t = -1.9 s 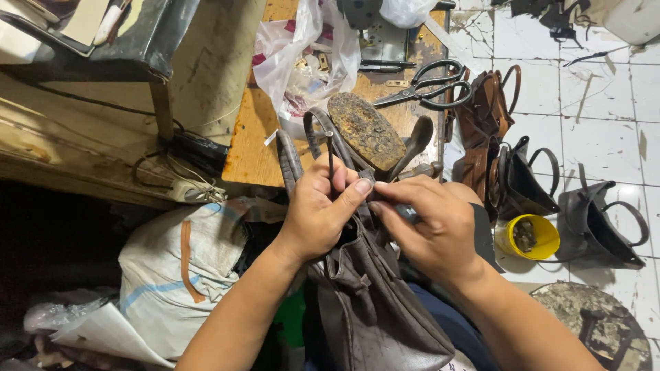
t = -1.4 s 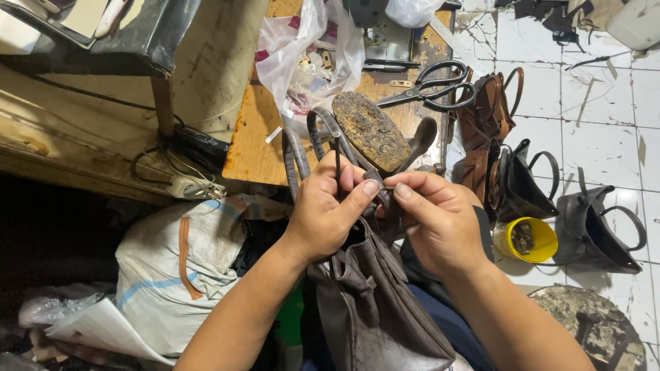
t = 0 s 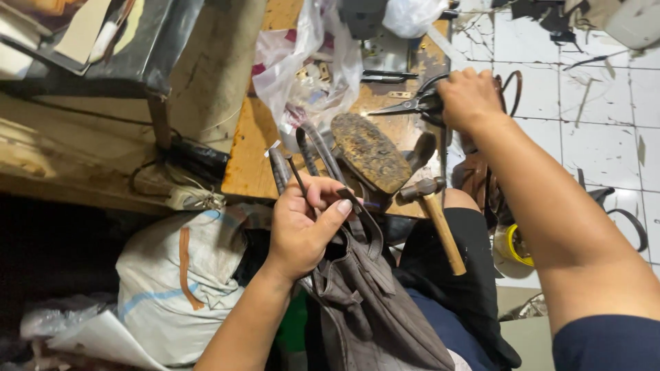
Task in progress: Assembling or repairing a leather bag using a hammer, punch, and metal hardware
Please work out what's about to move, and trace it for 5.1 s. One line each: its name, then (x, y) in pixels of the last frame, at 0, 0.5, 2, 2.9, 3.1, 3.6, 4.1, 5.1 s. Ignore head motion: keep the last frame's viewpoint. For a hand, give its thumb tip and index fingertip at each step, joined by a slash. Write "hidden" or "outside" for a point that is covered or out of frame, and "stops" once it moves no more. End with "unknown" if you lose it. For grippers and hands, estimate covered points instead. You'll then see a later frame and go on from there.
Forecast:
gray-brown leather handbag: (371, 309) (369, 300) (380, 314) (377, 320) (372, 320) (370, 335) (368, 331) (370, 330)
black scissors: (421, 103) (494, 200) (470, 321) (482, 338) (545, 341) (455, 319) (434, 297) (431, 289)
thin dark metal punch: (298, 180) (309, 177) (306, 179) (298, 185) (302, 184) (311, 188) (316, 191) (320, 190)
left hand: (346, 202)/(317, 205) (350, 195)/(322, 205) (351, 199)/(324, 205) (346, 208)/(318, 213) (345, 206)/(319, 213) (355, 209)/(325, 218) (359, 212)/(329, 222) (362, 214)/(331, 223)
right hand: (445, 102)/(441, 94) (480, 205)/(476, 196) (474, 346)/(479, 324) (516, 343)/(490, 351) (520, 362)/(509, 345) (469, 359)/(423, 314) (448, 336)/(418, 315) (437, 329)/(422, 304)

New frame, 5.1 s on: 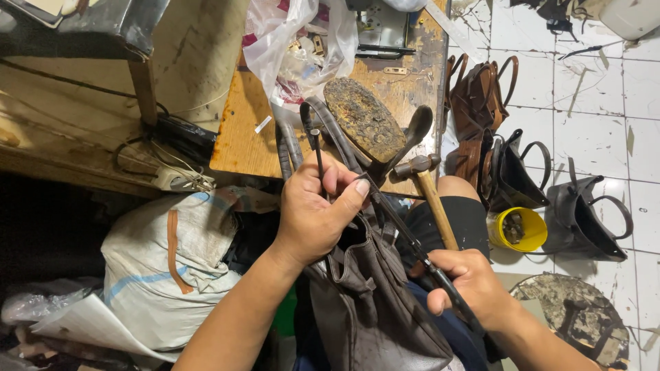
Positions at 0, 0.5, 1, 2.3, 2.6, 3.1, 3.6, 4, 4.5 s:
gray-brown leather handbag: (369, 301) (368, 301) (370, 301) (342, 253) (338, 242) (343, 267) (336, 297) (338, 313) (341, 314)
black scissors: (430, 265) (429, 264) (429, 266) (386, 102) (411, 91) stops
small gold lock plate: hidden hidden hidden (360, 112) (360, 112) (357, 137) (352, 186) (363, 197) (361, 193)
thin dark metal punch: (319, 158) (320, 158) (318, 162) (263, 152) (259, 150) (287, 144) (323, 162) (335, 169) (334, 169)
left hand: (362, 183)/(329, 192) (363, 185)/(330, 193) (362, 185)/(331, 194) (299, 188)/(279, 186) (290, 181)/(268, 177) (326, 183)/(297, 171) (351, 199)/(326, 189) (355, 209)/(339, 200) (361, 208)/(337, 200)
right hand: (437, 302)/(421, 281) (435, 302)/(416, 281) (409, 282)/(450, 284) (405, 111)/(403, 90) (379, 95)/(359, 92) (368, 100)/(360, 92) (363, 190)/(363, 175) (374, 194)/(373, 180) (368, 191)/(372, 182)

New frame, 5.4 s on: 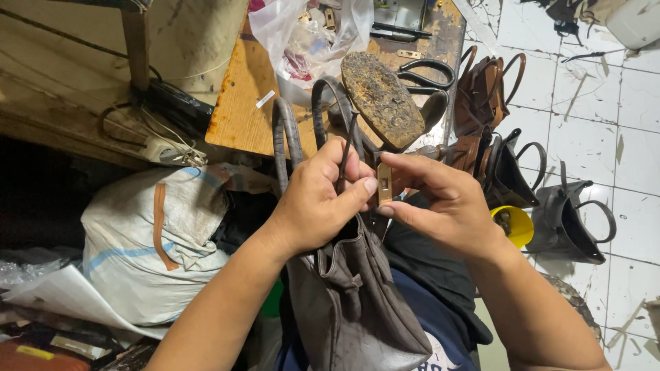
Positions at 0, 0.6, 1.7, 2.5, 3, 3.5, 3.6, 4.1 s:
gray-brown leather handbag: (353, 299) (360, 296) (367, 297) (363, 298) (362, 297) (362, 297) (362, 296) (353, 279)
small gold lock plate: (385, 183) (392, 181) (394, 186) (394, 185) (393, 185) (395, 185) (402, 185) (459, 49)
thin dark metal punch: (348, 147) (353, 146) (356, 152) (353, 148) (353, 148) (351, 149) (350, 149) (277, 138)
left hand: (371, 182)/(351, 179) (378, 179)/(355, 179) (381, 187)/(359, 184) (375, 184)/(360, 179) (377, 185)/(360, 180) (374, 185)/(358, 181) (374, 187)/(357, 181) (324, 187)/(298, 181)
right hand: (382, 211)/(383, 157) (387, 208)/(389, 153) (385, 215)/(389, 161) (386, 207)/(390, 161) (382, 211)/(388, 151) (382, 210)/(388, 164) (392, 211)/(399, 159) (459, 57)/(459, 50)

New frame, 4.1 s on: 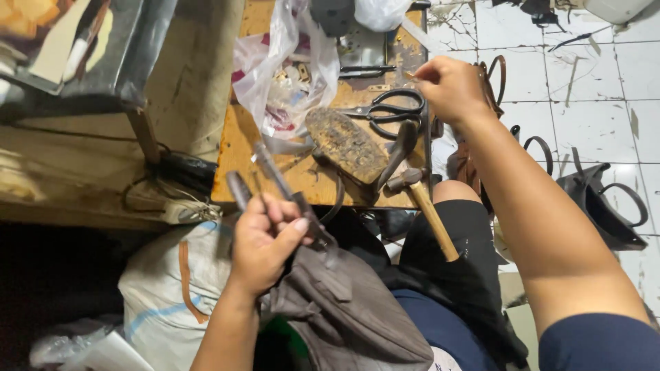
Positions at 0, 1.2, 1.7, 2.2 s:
gray-brown leather handbag: (345, 304) (316, 312) (293, 342) (262, 351)
small gold lock plate: (412, 75) (353, 96) hidden hidden
thin dark metal punch: (258, 188) (221, 206) (146, 272) hidden
left hand: (307, 223)/(282, 222) (265, 217)/(242, 222) (195, 266)/(177, 277) outside
right hand: (418, 80)/(417, 74) (384, 355)/(355, 283) (354, 332)/(327, 308) (313, 310)/(303, 275)

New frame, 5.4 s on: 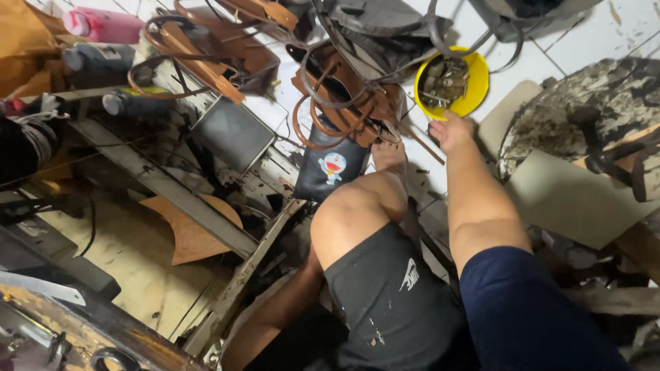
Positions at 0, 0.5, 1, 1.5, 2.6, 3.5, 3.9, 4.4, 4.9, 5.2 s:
yellow tub of metal tools: (452, 82) (456, 129) (492, 292) outside outside outside outside outside outside outside
right hand: (447, 107)/(448, 114) (471, 158)/(481, 153) outside outside outside outside outside outside outside outside

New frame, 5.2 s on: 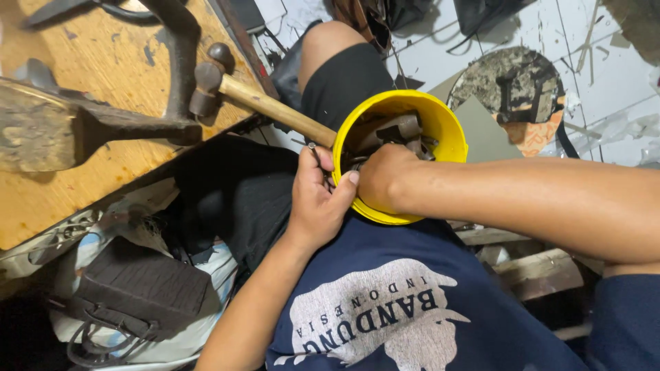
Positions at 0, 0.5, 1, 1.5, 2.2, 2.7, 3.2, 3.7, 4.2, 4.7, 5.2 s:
thin dark metal punch: (316, 157) (324, 159) (332, 165) (336, 166) (333, 164) (336, 165) (319, 165) (324, 167) (321, 169) (329, 179) (324, 178)
yellow tub of metal tools: (399, 155) (400, 161) (402, 172) (402, 181) (401, 171) (404, 173) (396, 168) (402, 170) (401, 167) (402, 169) (393, 165)
slim steel punch rod: hidden hidden hidden hidden hidden hidden (426, 160) (480, 132) (489, 119) hidden hidden
left hand: (351, 174)/(330, 170) (353, 175)/(332, 170) (358, 180)/(337, 173) (363, 189)/(343, 179) (363, 185)/(341, 173) (368, 187)/(346, 174) (354, 182)/(334, 176) (358, 182)/(336, 177) (354, 182)/(333, 176) (358, 192)/(340, 185) (354, 189)/(335, 183)
right hand: (369, 176)/(382, 185) (366, 174)/(376, 181) (363, 181)/(373, 184) (365, 187)/(374, 187) (370, 187)/(380, 188) (365, 195)/(369, 191) (433, 166)/(428, 149) (500, 125)/(484, 105) (486, 132)/(486, 104) (437, 146)/(429, 130) (405, 137)/(402, 143)

